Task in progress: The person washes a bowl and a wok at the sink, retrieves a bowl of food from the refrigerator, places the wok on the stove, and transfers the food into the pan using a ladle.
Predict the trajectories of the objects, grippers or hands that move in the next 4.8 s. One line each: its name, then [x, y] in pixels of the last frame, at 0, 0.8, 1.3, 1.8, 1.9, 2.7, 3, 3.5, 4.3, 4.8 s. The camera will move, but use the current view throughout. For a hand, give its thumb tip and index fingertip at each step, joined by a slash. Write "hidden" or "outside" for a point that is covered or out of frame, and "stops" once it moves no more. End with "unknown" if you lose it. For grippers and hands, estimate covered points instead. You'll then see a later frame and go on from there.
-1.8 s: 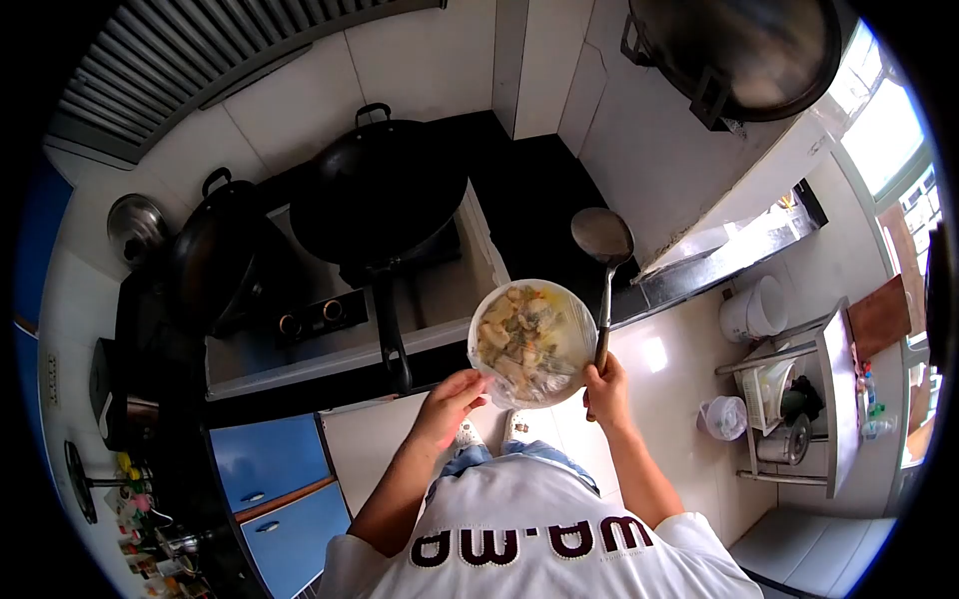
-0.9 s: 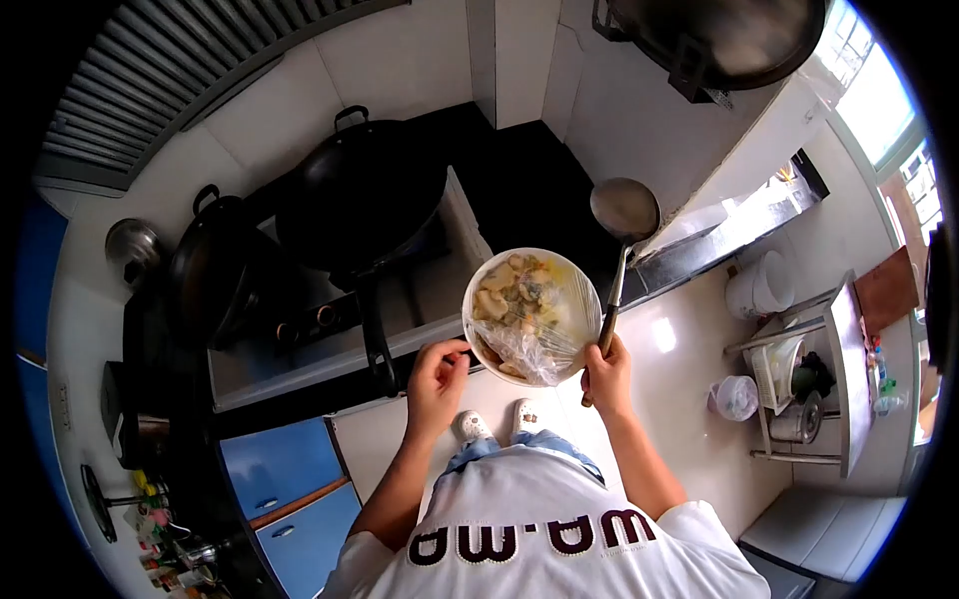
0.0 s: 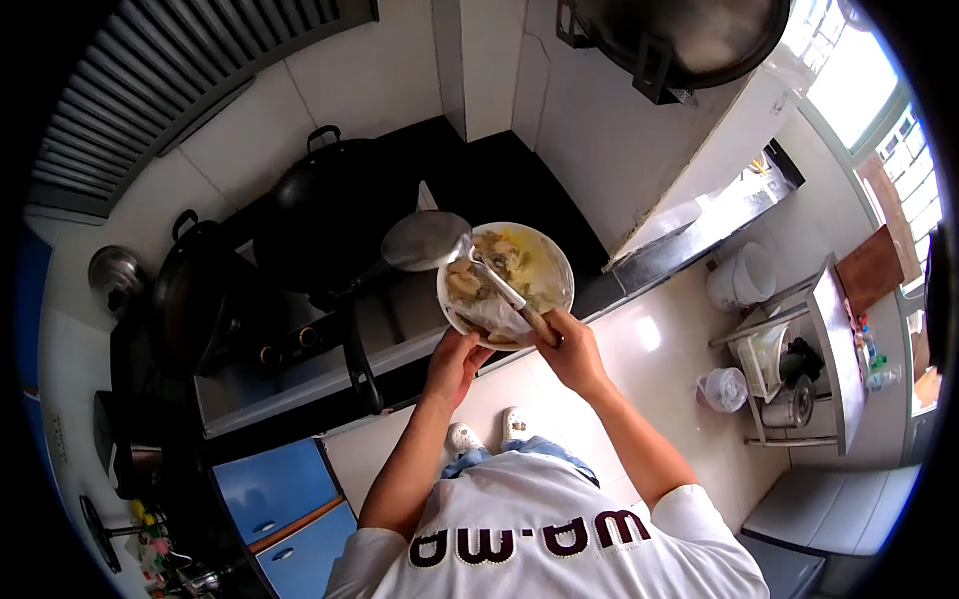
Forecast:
white ceramic bowl: [505, 286] [516, 351] [517, 347] [521, 329] [518, 328] [517, 334] [527, 343] [550, 353] [525, 325] [515, 326]
metal ladle with wooden handle: [482, 270] [532, 68] [523, 110] [643, 144] [645, 167] [605, 261] [612, 264] [637, 283] [636, 310] [646, 261]
clear plastic wrap: [506, 299] [544, 224] [559, 191] [757, 336] stops
cooked meat and vegetables: [499, 282] [507, 350] [502, 350] [498, 332] [493, 330] [496, 329] [504, 334] [527, 340] [520, 330] [515, 330]
left hand: [473, 337]/[476, 317] [472, 401]/[478, 377] [472, 420]/[470, 385] [500, 421]/[481, 378] [499, 418]/[476, 377] [500, 409]/[479, 373] [513, 416]/[491, 378] [529, 426]/[507, 382] [493, 388]/[478, 351] [491, 382]/[476, 344]
right hand: [534, 335]/[547, 324] [585, 137]/[582, 127] [576, 156]/[578, 148] [671, 201]/[671, 207] [698, 237]/[694, 234] [675, 303]/[664, 286] [675, 297]/[662, 283] [688, 304]/[680, 311] [691, 308]/[691, 295] [696, 295]/[693, 277]

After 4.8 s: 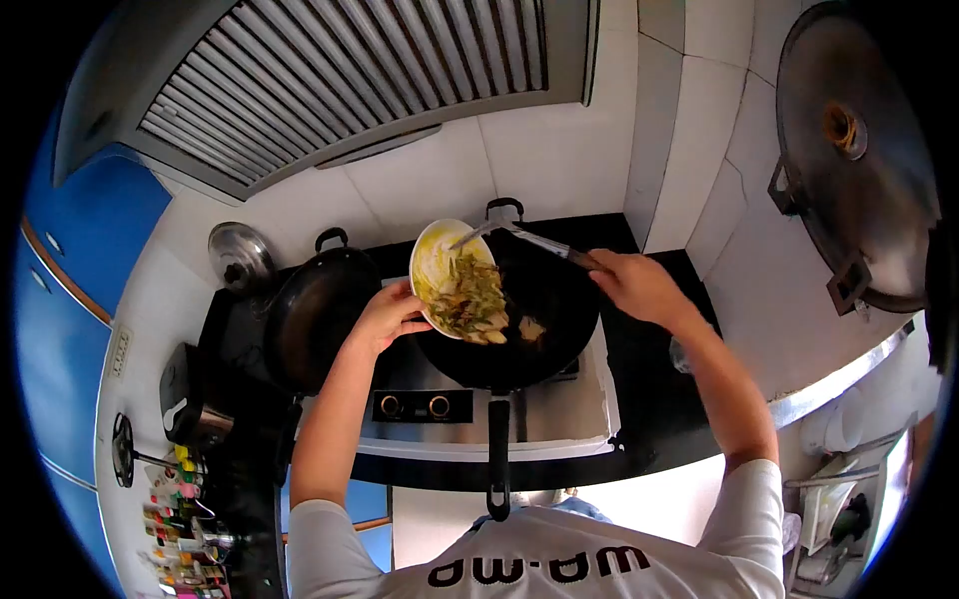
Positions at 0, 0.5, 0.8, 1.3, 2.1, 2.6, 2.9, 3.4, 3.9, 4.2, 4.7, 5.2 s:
white ceramic bowl: [456, 280] [457, 268] [453, 273] [450, 274] [443, 293] [433, 294] [435, 291] [392, 287] [383, 299] [386, 296] [396, 297] [420, 283]
metal ladle with wooden handle: [532, 238] [495, 258] [495, 293] [510, 302] [485, 297] [529, 305] [500, 289] [563, 306] [546, 315] [527, 285] [551, 284] [514, 334]
cooked meat and vegetables: [469, 298] [481, 294] [506, 300] [523, 309] [515, 309] [515, 309] [515, 309] [500, 309] [483, 317] [488, 327] [496, 368] [496, 368]
left hand: [425, 303]/[431, 286] [420, 290]/[427, 279] [411, 297]/[421, 282] [418, 294]/[423, 281] [417, 303]/[416, 295] [408, 309]/[406, 296] [410, 305]/[407, 293] [363, 310]/[364, 297] [346, 329]/[351, 313] [350, 330]/[354, 313] [365, 339]/[364, 316] [392, 343]/[386, 306]
right hand: [596, 280]/[593, 265] [555, 306]/[550, 277] [571, 325]/[558, 299] [588, 315]/[562, 292] [573, 319]/[546, 288] [600, 335]/[583, 310] [572, 324]/[555, 296] [629, 340]/[624, 323] [598, 336]/[594, 323] [579, 327]/[568, 302] [606, 329]/[593, 319] [587, 352]/[557, 349]

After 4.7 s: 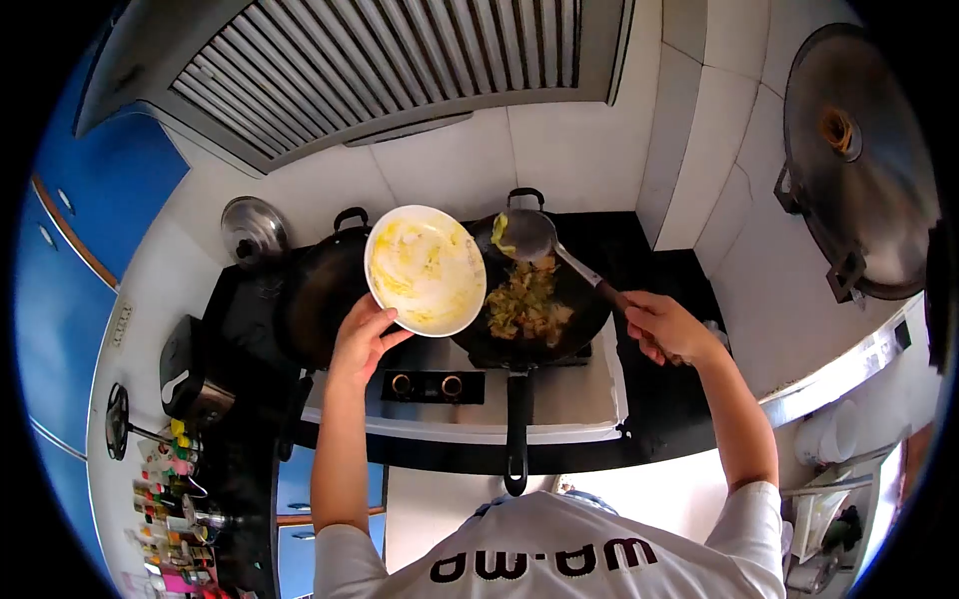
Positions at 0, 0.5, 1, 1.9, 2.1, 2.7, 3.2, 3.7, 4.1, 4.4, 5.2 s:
white ceramic bowl: [426, 271] [451, 258] [461, 260] [484, 268] [461, 262] [495, 278] [493, 279] [482, 272] [492, 271] [497, 272] [475, 275]
metal ladle with wooden handle: [578, 267] [546, 309] [578, 284] [535, 273] [582, 293] [550, 286] [565, 295] [573, 314] [571, 298] [564, 291] [580, 269]
left hand: [393, 311]/[391, 288] [421, 315]/[415, 280] [445, 322]/[433, 287] [454, 324]/[447, 289] [439, 322]/[431, 286] [452, 335]/[449, 298] [456, 338]/[448, 300] [454, 340]/[445, 300] [464, 342]/[452, 302] [472, 346]/[456, 303] [485, 353]/[450, 321]
right hand: [629, 312]/[616, 302] [616, 329]/[586, 326] [615, 276]/[599, 272] [606, 295]/[595, 290] [647, 302]/[636, 296] [624, 299]/[613, 293] [631, 311]/[620, 306] [638, 327]/[627, 322] [647, 326]/[636, 318] [632, 325]/[623, 318] [634, 308]/[627, 305]

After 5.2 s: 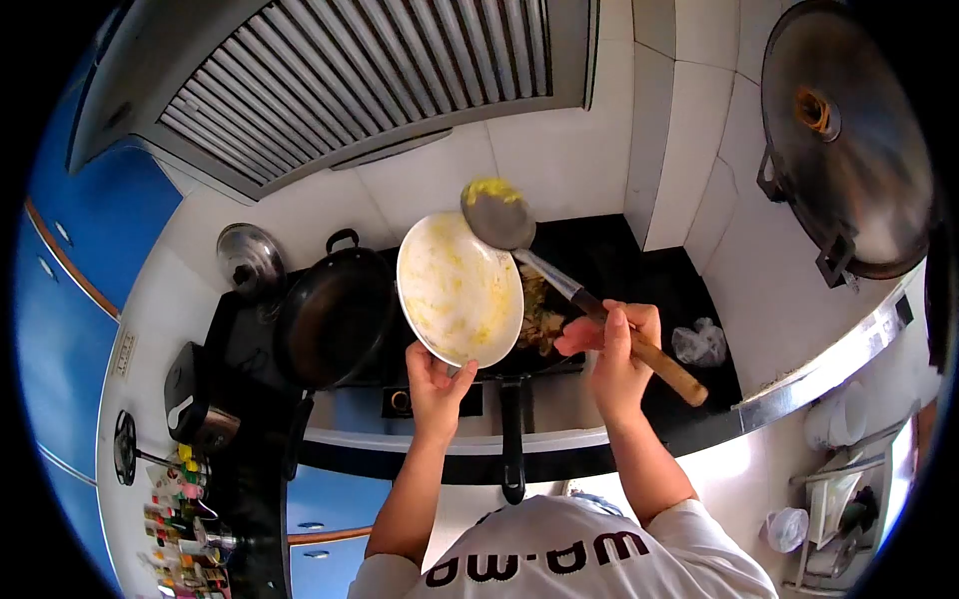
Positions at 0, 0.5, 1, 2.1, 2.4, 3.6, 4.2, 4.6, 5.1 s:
white ceramic bowl: [460, 291] [463, 294] [463, 290] [498, 342] [483, 332] [495, 335] [491, 316] [486, 314] [482, 317]
metal ladle with wooden handle: [557, 279] [565, 279] [555, 298] [557, 319] [578, 295] [564, 317] [558, 293] [564, 310] [561, 324]
left hand: [475, 366]/[439, 337] [472, 370]/[437, 338] [481, 372]/[440, 340] [438, 316]/[452, 315] [418, 305]/[438, 310] [427, 302]/[445, 309] [421, 309]/[440, 305] [426, 319]/[439, 309] [413, 327]/[431, 314]
right hand: [614, 314]/[608, 311] [629, 309]/[618, 308] [621, 306]/[612, 311] [613, 274]/[601, 277] [641, 246]/[627, 251] [644, 276]/[631, 279] [637, 286]/[624, 286] [635, 302]/[622, 304] [633, 312]/[621, 312]

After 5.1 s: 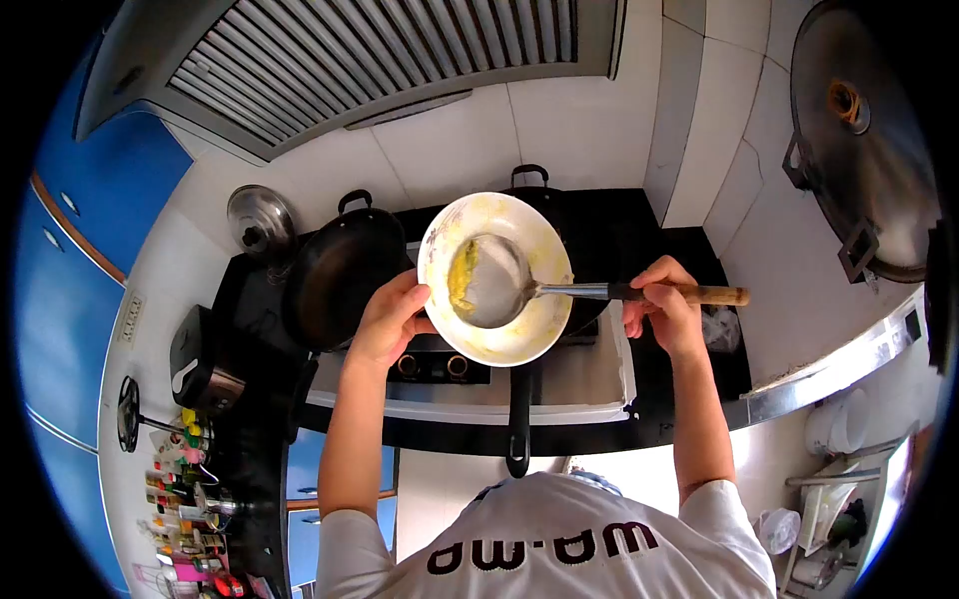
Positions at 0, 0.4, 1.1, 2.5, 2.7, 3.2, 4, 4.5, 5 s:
white ceramic bowl: [496, 279] [491, 278] [488, 261] [490, 266] [465, 252] [457, 253] [458, 258] [455, 254] [436, 262]
metal ladle with wooden handle: [578, 291] [582, 278] [583, 294] [550, 261] [545, 299] [545, 296] [541, 263] [548, 282] [601, 278]
left hand: [424, 285]/[443, 273] [417, 289]/[437, 275] [445, 306]/[443, 274] [454, 324]/[442, 285] [448, 324]/[432, 286] [456, 334]/[426, 300] [475, 346]/[431, 311] [475, 344]/[430, 310] [444, 343]/[405, 313]
right hand: [653, 284]/[641, 283] [659, 285]/[647, 281] [653, 295]/[643, 296] [625, 293]/[615, 289] [617, 310]/[607, 312] [618, 304]/[610, 309] [625, 278]/[612, 290] [622, 282]/[613, 298] [667, 292]/[661, 299]

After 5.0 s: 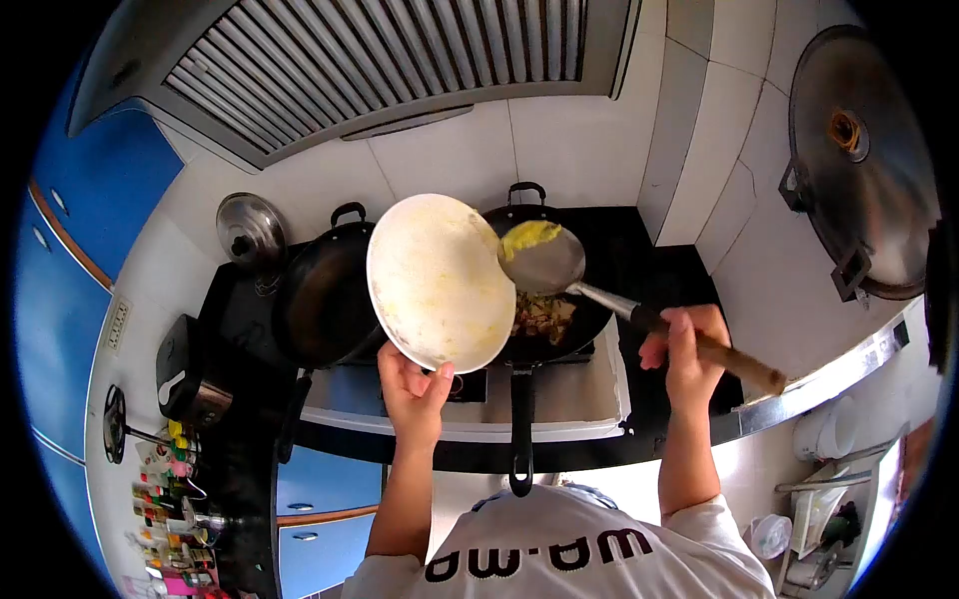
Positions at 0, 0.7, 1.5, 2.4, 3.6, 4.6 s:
white ceramic bowl: [442, 283] [482, 292] [429, 288] [361, 324] [298, 384] [245, 566]
metal ladle with wooden handle: [611, 302] [561, 307] [633, 316] [610, 285] [551, 279] hidden
cooked meat and vegetables: [542, 314] [542, 314] hidden [528, 294] [503, 285] [503, 285]
left hand: [451, 366]/[410, 334] [514, 384]/[465, 348] [411, 372]/[374, 330] [346, 392]/[323, 360] [289, 464]/[277, 429] outside/[266, 595]
right hand: [676, 317]/[669, 323] [582, 341]/[593, 347] [703, 310]/[694, 320] [620, 291]/[623, 281] [552, 266]/[555, 272] [608, 377]/[594, 355]

